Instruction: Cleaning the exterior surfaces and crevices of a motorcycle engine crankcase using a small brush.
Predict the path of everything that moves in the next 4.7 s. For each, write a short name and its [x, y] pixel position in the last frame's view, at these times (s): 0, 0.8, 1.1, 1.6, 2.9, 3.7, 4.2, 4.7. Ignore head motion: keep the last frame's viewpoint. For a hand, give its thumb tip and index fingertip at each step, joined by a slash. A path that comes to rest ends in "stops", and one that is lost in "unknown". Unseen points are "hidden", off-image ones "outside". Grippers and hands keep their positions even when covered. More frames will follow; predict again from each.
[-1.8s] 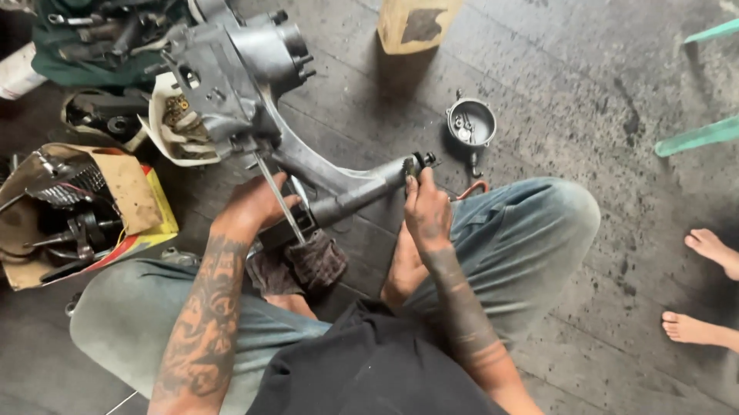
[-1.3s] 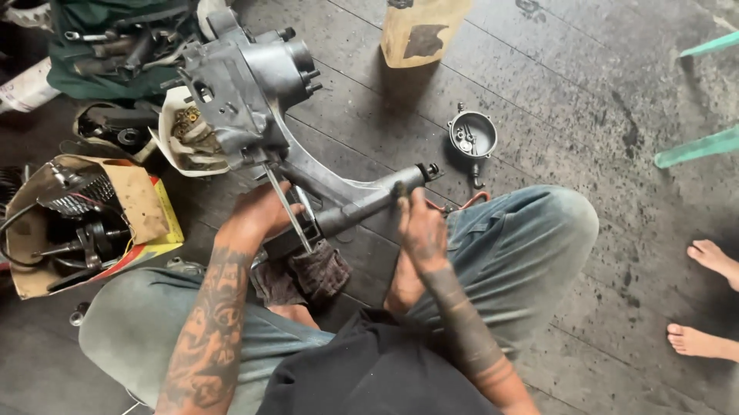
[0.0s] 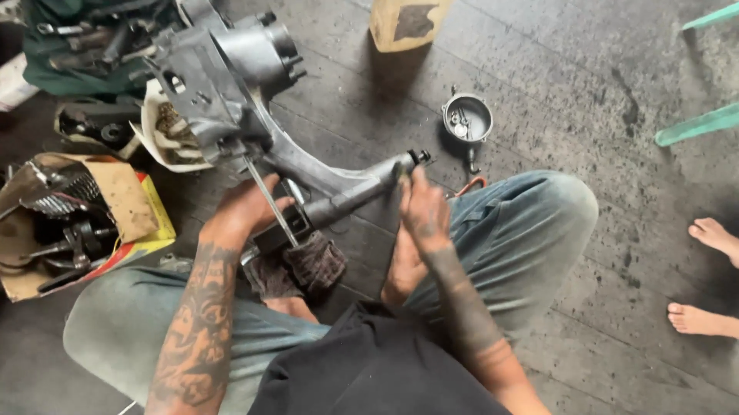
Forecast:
small yellow-handled brush: [403, 169] [408, 177] [394, 188] [406, 172] [396, 183] [406, 169] [405, 160] [360, 162]
right hand: [405, 181]/[410, 183] [404, 187]/[407, 190] [398, 193]/[403, 189] [403, 184]/[408, 188] [397, 189]/[402, 193] [404, 180]/[408, 182] [408, 174]/[413, 173] [376, 162]/[376, 168]

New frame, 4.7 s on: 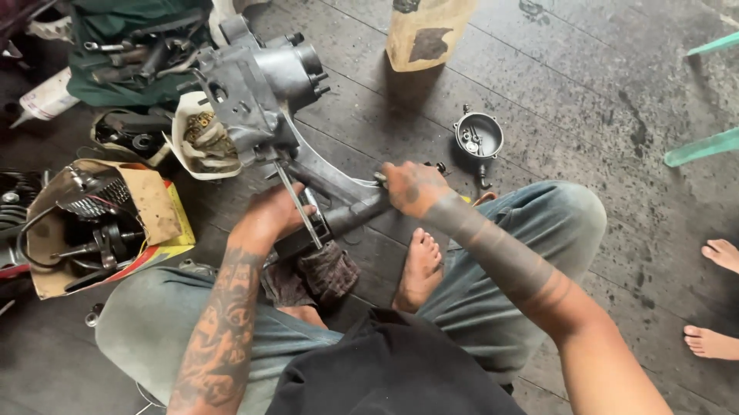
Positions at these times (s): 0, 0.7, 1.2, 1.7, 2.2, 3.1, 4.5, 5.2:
small yellow-handled brush: [380, 178] [354, 191] [321, 173] [310, 151] [299, 131] [300, 139] [301, 135] [311, 155]
left hand: [309, 212]/[298, 200] [313, 213]/[301, 204] [305, 211]/[297, 198] [303, 213]/[291, 202] [301, 208]/[287, 199] [296, 208]/[290, 187] [294, 205]/[287, 191] [278, 202]/[263, 195]
right hand: [395, 178]/[394, 184] [369, 201]/[367, 194] [339, 182]/[339, 178] [311, 138]/[310, 126] [310, 148]/[310, 142] [326, 174]/[309, 137] [319, 155]/[312, 138] [320, 172]/[319, 159]

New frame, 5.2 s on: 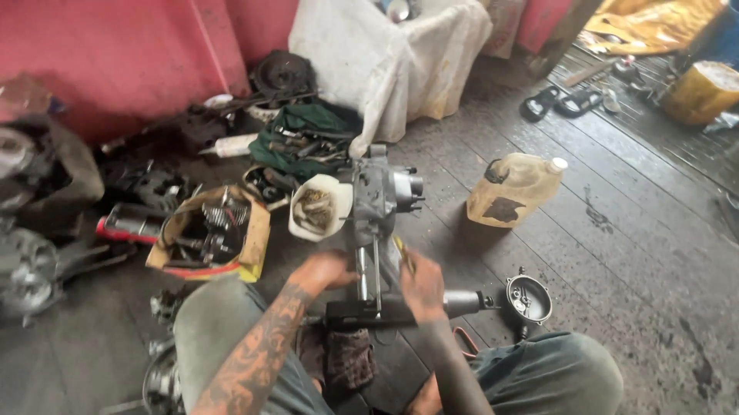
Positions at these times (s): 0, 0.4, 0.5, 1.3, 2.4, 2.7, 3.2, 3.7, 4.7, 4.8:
small yellow-handled brush: [401, 248] [398, 251] [399, 247] [393, 246] [403, 241] [398, 241] [402, 247] [397, 228] [400, 196] [402, 200]
dark brown rag: [344, 357] [344, 357] [344, 357] [344, 357] [291, 309] [293, 268] [364, 334] [377, 342] stops
left hand: [356, 275]/[344, 266] [331, 276]/[322, 259] [325, 280]/[316, 260] [253, 314]/[258, 292] [243, 288]/[244, 282] [288, 250]/[294, 249] [348, 360]/[367, 355] [361, 322]/[382, 329] [349, 326]/[397, 315] [349, 326]/[398, 314]
right hand: [403, 262]/[404, 253] [408, 268]/[405, 262] [408, 261]/[405, 253] [401, 260]/[398, 252] [410, 258]/[408, 251] [406, 257]/[402, 250] [410, 260]/[409, 251] [400, 244]/[400, 238] [407, 213]/[404, 207] [411, 218]/[408, 211]

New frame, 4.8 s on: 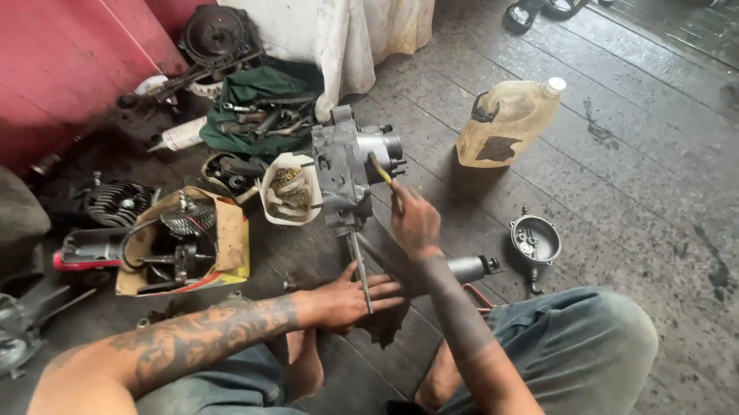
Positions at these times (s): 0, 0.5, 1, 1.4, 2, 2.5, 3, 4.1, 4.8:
silver engine crankcase: [351, 190] [355, 188] [348, 190] [355, 197] [348, 188] [341, 199] [341, 181] stops
small yellow-handled brush: [383, 173] [388, 154] [379, 172] [384, 181] [376, 161] [372, 148] [382, 141] [353, 113] [342, 108]
dark brown rag: [382, 323] [385, 324] [382, 324] [391, 328] [377, 328] [322, 265] stops
left hand: [347, 317]/[397, 298] [342, 324]/[397, 301] [349, 324]/[399, 297] [369, 324]/[408, 304] [352, 320]/[398, 298] [390, 310]/[418, 277] [392, 287]/[419, 265] [392, 288]/[416, 250] [389, 284]/[414, 249]
right hand: [396, 193]/[392, 184] [399, 184]/[395, 171] [393, 192]/[387, 181] [400, 203]/[392, 187] [399, 181]/[389, 168] [393, 172]/[380, 149] [401, 165]/[390, 146] [374, 141]/[361, 123] [368, 115]/[350, 109]

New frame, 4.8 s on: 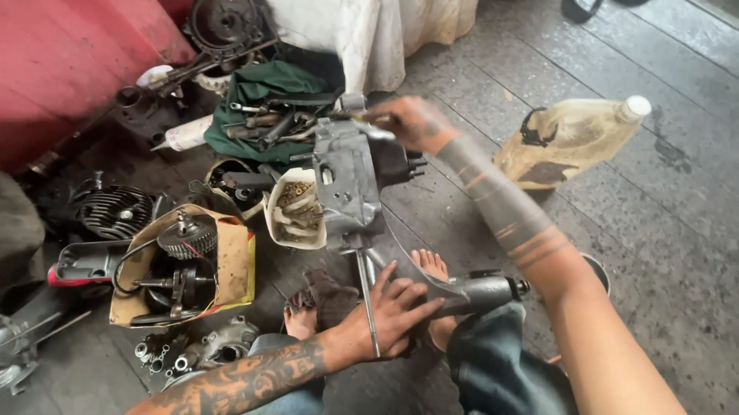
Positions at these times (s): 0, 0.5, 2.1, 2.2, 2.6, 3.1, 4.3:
small yellow-handled brush: [358, 115] [415, 130] [421, 143] [414, 130] [402, 115] [411, 131] [430, 156]
right hand: [390, 124]/[368, 116] [440, 140]/[422, 135] [451, 151]/[427, 137] [439, 156]/[418, 137] [431, 139]/[417, 129] [432, 152]/[422, 141] [454, 169]/[440, 151]

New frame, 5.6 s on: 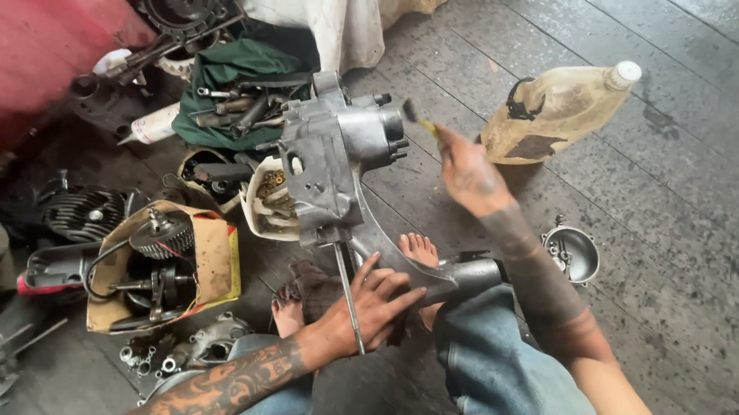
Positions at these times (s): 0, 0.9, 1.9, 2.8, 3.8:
small yellow-handled brush: [425, 124] [427, 152] [408, 129] [390, 105] [401, 113]
right hand: [445, 156]/[431, 136] [445, 172]/[430, 153] [451, 149]/[424, 120] [420, 135]/[405, 107] [430, 137]/[412, 110]

